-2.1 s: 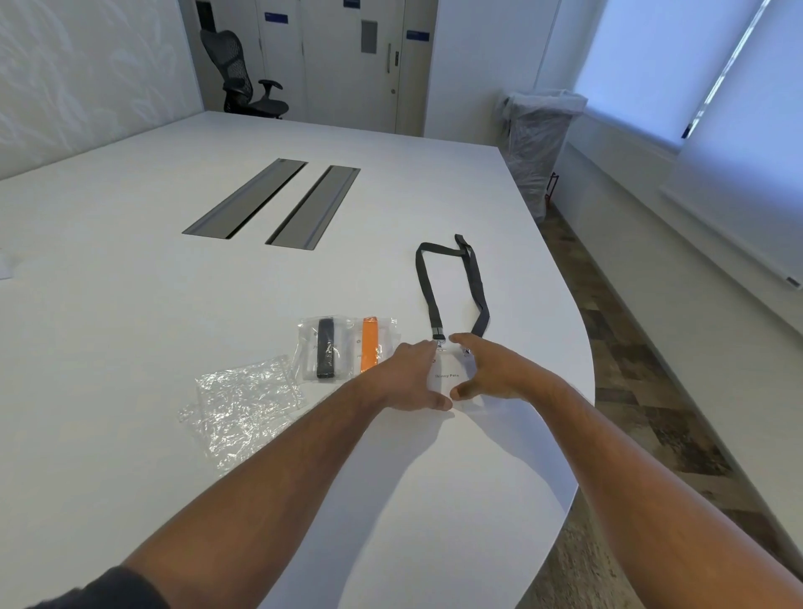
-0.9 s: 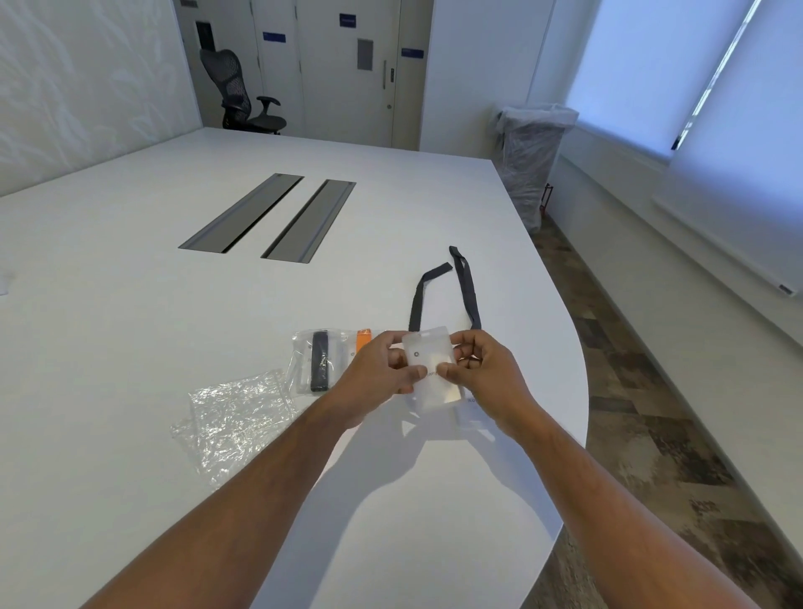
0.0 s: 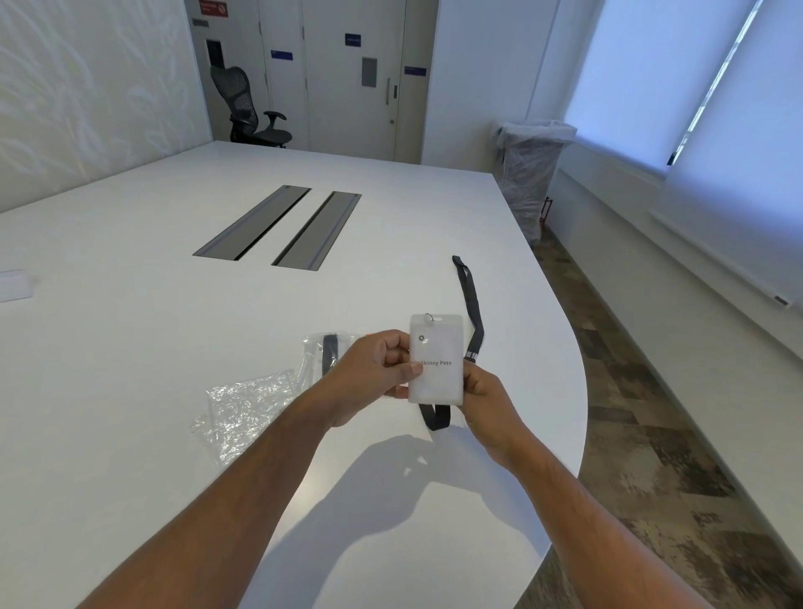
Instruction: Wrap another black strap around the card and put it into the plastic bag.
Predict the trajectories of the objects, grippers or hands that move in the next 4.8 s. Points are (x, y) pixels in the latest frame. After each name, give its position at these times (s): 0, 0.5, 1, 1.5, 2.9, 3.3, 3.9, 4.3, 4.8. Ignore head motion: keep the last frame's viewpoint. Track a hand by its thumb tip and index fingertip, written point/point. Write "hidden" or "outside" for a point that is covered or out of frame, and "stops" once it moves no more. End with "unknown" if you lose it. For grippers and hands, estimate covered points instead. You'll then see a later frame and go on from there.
badge card with black lanyard: (437, 359) (411, 325) (415, 337) (418, 359) (415, 309) (384, 298) (409, 347) (419, 382) (396, 409)
left hand: (418, 367)/(423, 357) (397, 334)/(397, 327) (398, 343)/(401, 334) (408, 361)/(419, 354) (399, 320)/(397, 305) (373, 309)/(370, 297) (399, 354)/(403, 345) (405, 383)/(415, 369) (378, 406)/(393, 393)
right hand: (443, 388)/(424, 366) (432, 392)/(436, 346) (430, 383)/(408, 374) (452, 355)/(431, 327) (427, 387)/(428, 372) (418, 400)/(438, 410) (422, 369)/(423, 366) (424, 356)/(437, 361) (400, 375)/(403, 362)

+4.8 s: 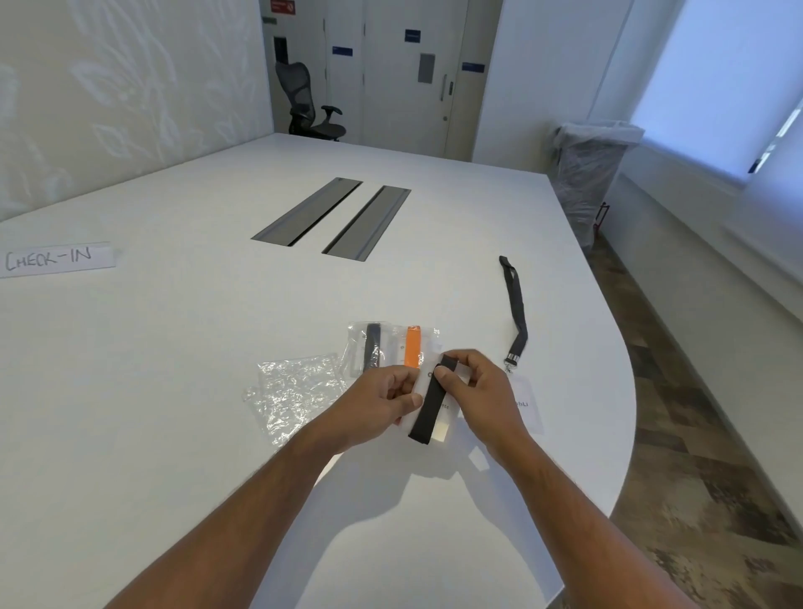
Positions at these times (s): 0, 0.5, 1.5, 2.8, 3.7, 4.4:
badge card with black lanyard: (434, 401) (402, 421) (407, 422) (483, 366) (458, 384) (435, 411)
clear plastic bag: (301, 393) (301, 393) (314, 414) (404, 425) (424, 428) (431, 420)
left hand: (417, 396)/(432, 385) (342, 370)/(349, 367) (328, 366)/(330, 362) (428, 386)/(431, 359) (446, 382)/(451, 370) (449, 369)/(451, 358)
right hand: (440, 368)/(445, 356) (416, 387)/(414, 386) (422, 388)/(419, 386) (516, 357)/(520, 359) (481, 362)/(478, 353) (464, 367)/(466, 372)

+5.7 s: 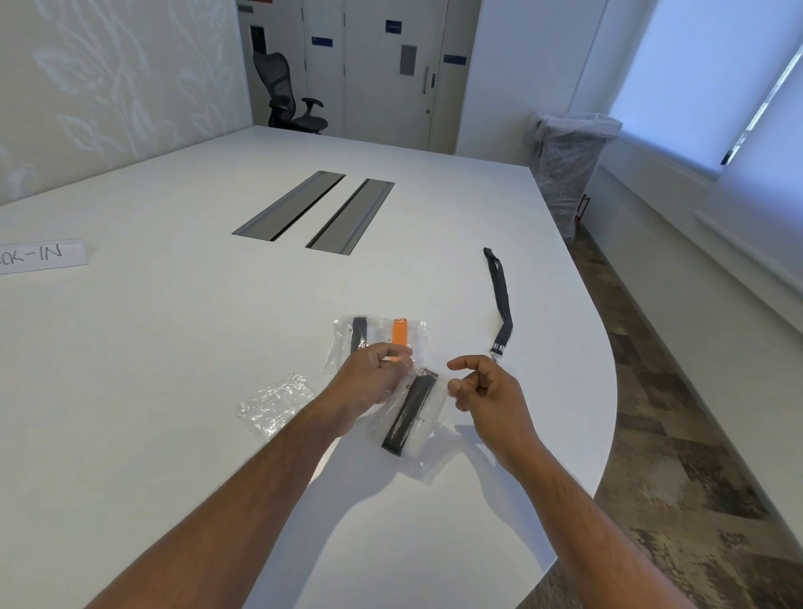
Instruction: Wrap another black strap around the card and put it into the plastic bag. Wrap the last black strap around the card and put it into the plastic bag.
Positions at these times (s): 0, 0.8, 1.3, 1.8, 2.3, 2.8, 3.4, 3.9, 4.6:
badge card with black lanyard: (413, 413) (348, 333) (322, 335) stops
badge card with black lanyard: (501, 389) (501, 389) (501, 389) (504, 390) (498, 387) (497, 388) (497, 384) (494, 395) (502, 336)
clear plastic bag: (413, 421) (348, 335) (320, 338) stops
left hand: (413, 361)/(415, 361) (323, 344)/(327, 327) (304, 340)/(299, 333) (410, 340)/(418, 331) (491, 408)/(476, 347) (489, 413)/(488, 350) (487, 401)/(486, 339) (481, 395)/(486, 383) (488, 344)/(483, 334)
right hand: (455, 381)/(452, 368) (469, 383)/(459, 371) (501, 380)/(487, 374) (523, 391)/(525, 379) (500, 404)/(515, 370) (500, 420)/(503, 373) (493, 421)/(506, 359) (540, 365)/(521, 352) (514, 384)/(493, 385)

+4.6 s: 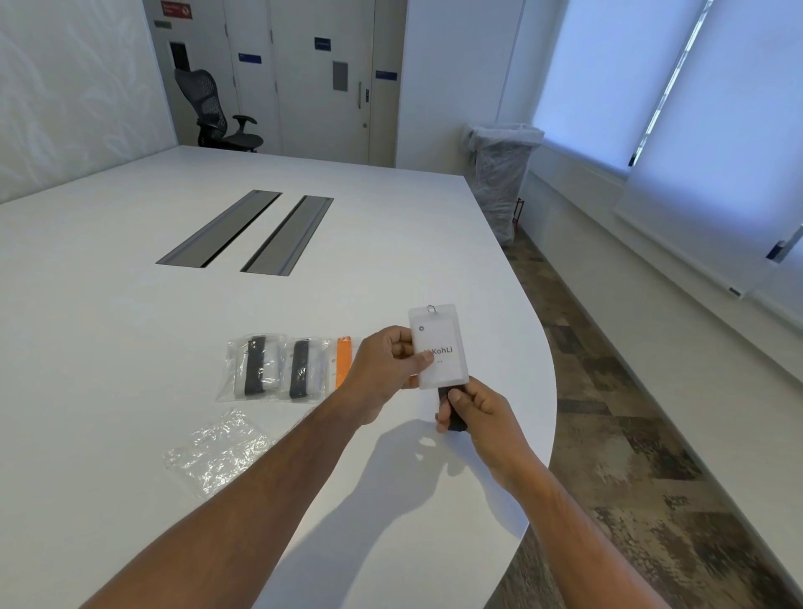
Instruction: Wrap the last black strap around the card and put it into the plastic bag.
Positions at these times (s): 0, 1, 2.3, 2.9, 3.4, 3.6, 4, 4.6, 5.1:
badge card with black lanyard: (439, 347) (431, 372) (440, 352) (394, 323) (400, 341) (406, 352) (411, 384) (376, 417) (321, 433)
left hand: (428, 356)/(423, 346) (422, 372)/(433, 359) (421, 358)/(427, 343) (384, 330)/(381, 320) (389, 349)/(390, 339) (396, 361)/(397, 350) (398, 388)/(404, 373) (363, 413)/(373, 400) (303, 425)/(305, 418)
right hand: (457, 392)/(436, 396) (461, 356)/(446, 343) (431, 387)/(430, 362) (419, 398)/(421, 356) (419, 389)/(405, 382) (416, 398)/(403, 372) (428, 373)/(419, 372) (384, 393)/(386, 361) (338, 404)/(332, 394)

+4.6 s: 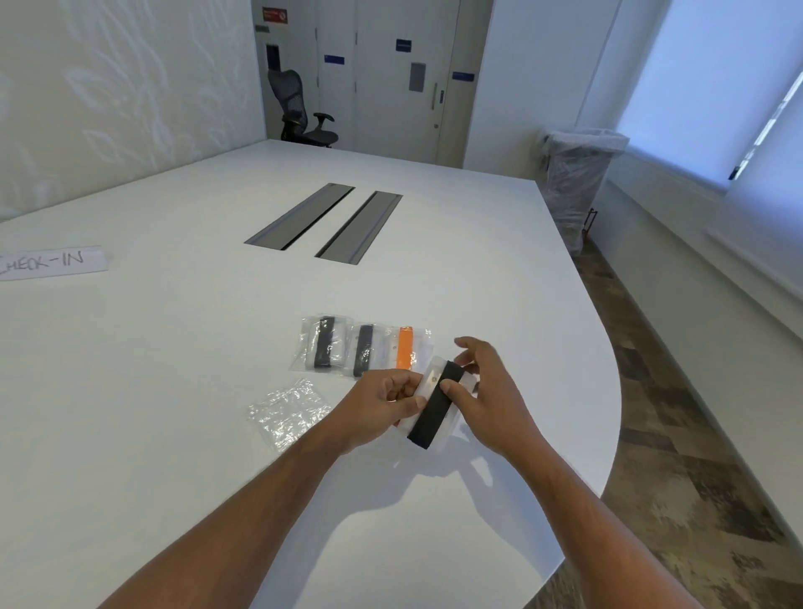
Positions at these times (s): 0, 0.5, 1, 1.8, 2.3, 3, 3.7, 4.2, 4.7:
badge card with black lanyard: (435, 403) (382, 410) (372, 402) (381, 371) (381, 364) (382, 400) (390, 424) (395, 424) (399, 434)
clear plastic bag: (292, 413) (292, 413) (298, 421) (341, 445) (350, 449) (357, 446) (388, 431) (394, 429) (397, 436)
left hand: (422, 398)/(433, 388) (366, 401)/(369, 394) (285, 401)/(272, 379) (320, 408)/(319, 405) (355, 407)/(341, 402) (386, 394)/(375, 368) (403, 376)/(401, 381) (389, 370)/(403, 382) (390, 374)/(402, 391)
right hand: (445, 382)/(450, 352) (399, 387)/(395, 376) (394, 386)/(391, 373) (405, 359)/(402, 350) (409, 350)/(405, 337) (395, 373)/(387, 354) (405, 373)/(396, 384) (414, 387)/(408, 372) (434, 399)/(428, 389)

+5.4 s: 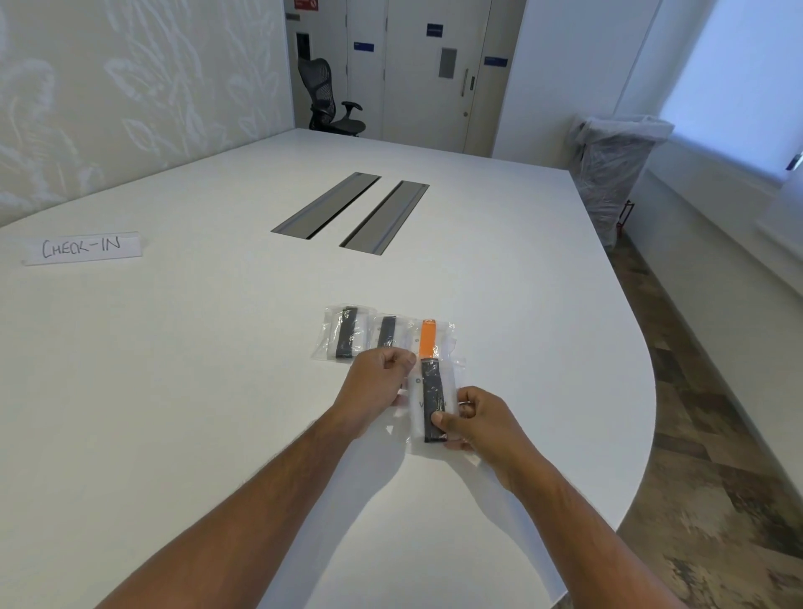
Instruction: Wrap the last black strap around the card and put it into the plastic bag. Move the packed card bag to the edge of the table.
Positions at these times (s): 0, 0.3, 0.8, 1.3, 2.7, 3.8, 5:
badge card with black lanyard: (348, 333) (349, 327) (352, 328) (378, 334) (224, 393) outside outside
badge card with black lanyard: (433, 401) (461, 347) (447, 339) (444, 340) (301, 369) (37, 381) (74, 285)
clear plastic bag: (345, 334) (349, 327) (352, 328) (378, 334) (225, 394) outside outside
clear plastic bag: (433, 403) (463, 349) (450, 340) (445, 341) (303, 369) (40, 382) (76, 285)
bagged card with dark gray lanyard: (386, 338) (386, 338) (387, 341) (394, 346) (245, 418) outside outside
bagged card with orange lanyard: (428, 343) (428, 343) (423, 344) (422, 344) (282, 404) outside outside
left hand: (408, 353)/(415, 360) (378, 330)/(355, 315) (397, 339)/(343, 321) (406, 350)/(358, 332) (246, 408)/(236, 393) outside (3, 296)/outside
right hand: (435, 414)/(443, 405) (459, 360)/(467, 363) (441, 344)/(452, 357) (433, 346)/(447, 349) (298, 384)/(301, 368) (9, 401)/(42, 388) (65, 292)/(83, 301)

